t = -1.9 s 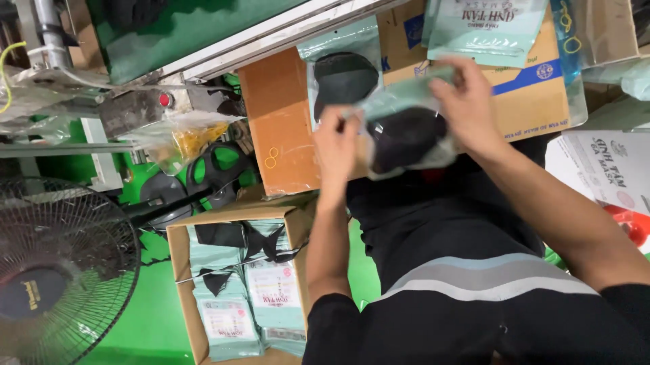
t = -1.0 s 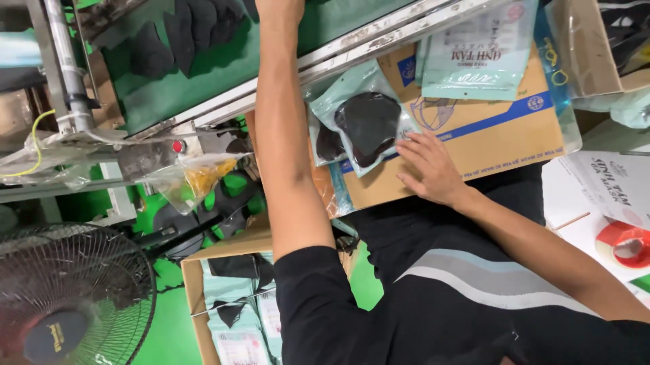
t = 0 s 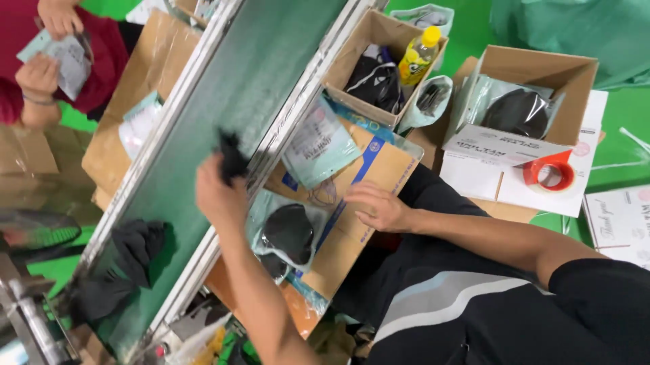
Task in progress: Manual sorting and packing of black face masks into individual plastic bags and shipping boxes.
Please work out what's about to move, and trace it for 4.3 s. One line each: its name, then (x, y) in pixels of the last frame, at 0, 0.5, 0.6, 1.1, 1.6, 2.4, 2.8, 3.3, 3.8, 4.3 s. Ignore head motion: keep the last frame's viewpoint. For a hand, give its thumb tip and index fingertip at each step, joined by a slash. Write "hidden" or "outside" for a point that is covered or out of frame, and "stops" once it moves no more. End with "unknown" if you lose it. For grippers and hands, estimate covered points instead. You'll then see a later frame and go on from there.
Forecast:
stack of black face masks: (232, 157) (347, 201) (350, 208) (353, 209) (364, 192) (322, 239) (357, 216) (367, 237) (375, 228) (364, 213)
mint printed plastic mask bag: (317, 145) (317, 145) (317, 145) (317, 145) (317, 145) (325, 151) (333, 175) (325, 191) (347, 180) (342, 189)
left hand: (234, 177)/(220, 157) (346, 218)/(321, 197) (349, 221)/(324, 199) (360, 228)/(332, 213) (362, 213)/(341, 202) (316, 257)/(280, 247) (345, 223)/(347, 226) (350, 234)/(341, 227) (359, 235)/(351, 225) (352, 234)/(357, 227)
right hand: (358, 215)/(347, 198) (367, 205)/(349, 181) (369, 208)/(348, 184) (374, 213)/(343, 179) (380, 221)/(360, 166) (351, 172)/(348, 170) (362, 205)/(358, 198) (367, 226)/(361, 218) (370, 210)/(362, 196) (365, 220)/(361, 203)

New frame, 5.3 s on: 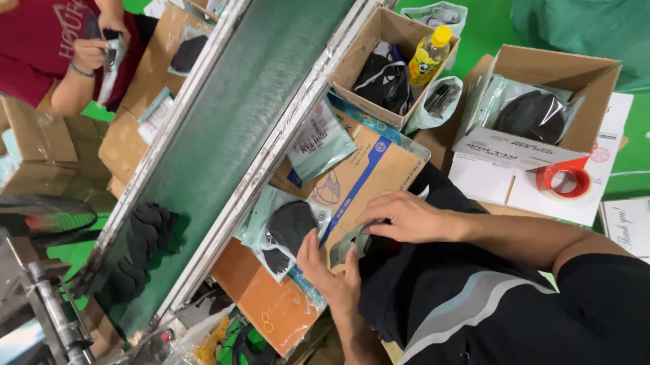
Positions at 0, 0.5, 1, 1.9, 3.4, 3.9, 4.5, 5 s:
mint printed plastic mask bag: (350, 243) (354, 256) (341, 253) (272, 230) stops
stack of black face masks: (145, 241) (145, 241) (145, 241) (145, 241) (164, 169) (172, 197) (294, 171) (310, 194)
mint printed plastic mask bag: (319, 140) (319, 140) (319, 140) (319, 140) (319, 140) (316, 142) (316, 126) (301, 154)
left hand: (353, 245)/(329, 236) (361, 256)/(354, 250) (348, 258)/(340, 254) (256, 235)/(238, 232) (228, 171)/(209, 162) (184, 212)/(143, 214) (302, 192)/(294, 179) (313, 195)/(309, 195)
right hand: (370, 233)/(365, 225) (376, 250)/(366, 246) (372, 227)/(364, 227) (332, 182)/(317, 158) (241, 178)/(204, 135) (334, 151)/(326, 146) (328, 168)/(326, 161) (314, 175)/(307, 169)

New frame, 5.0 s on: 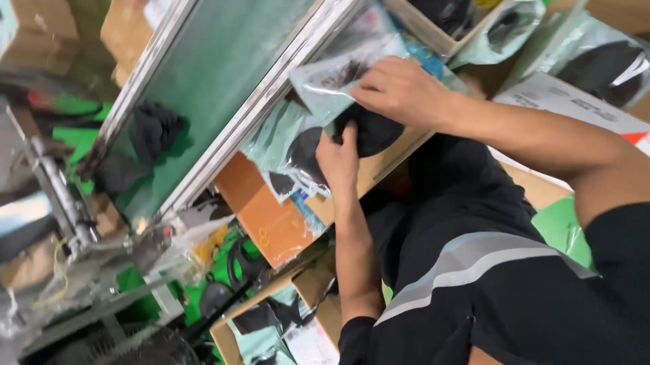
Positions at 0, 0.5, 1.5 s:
stack of black face masks: (368, 122) (374, 136) (395, 169)
mint printed plastic mask bag: (345, 71) (351, 75) (363, 160)
left hand: (349, 123)/(342, 122) (355, 141)/(345, 132) (369, 169)/(364, 162)
right hand: (363, 99)/(358, 90) (384, 107)/(388, 55) (391, 201)/(388, 176)

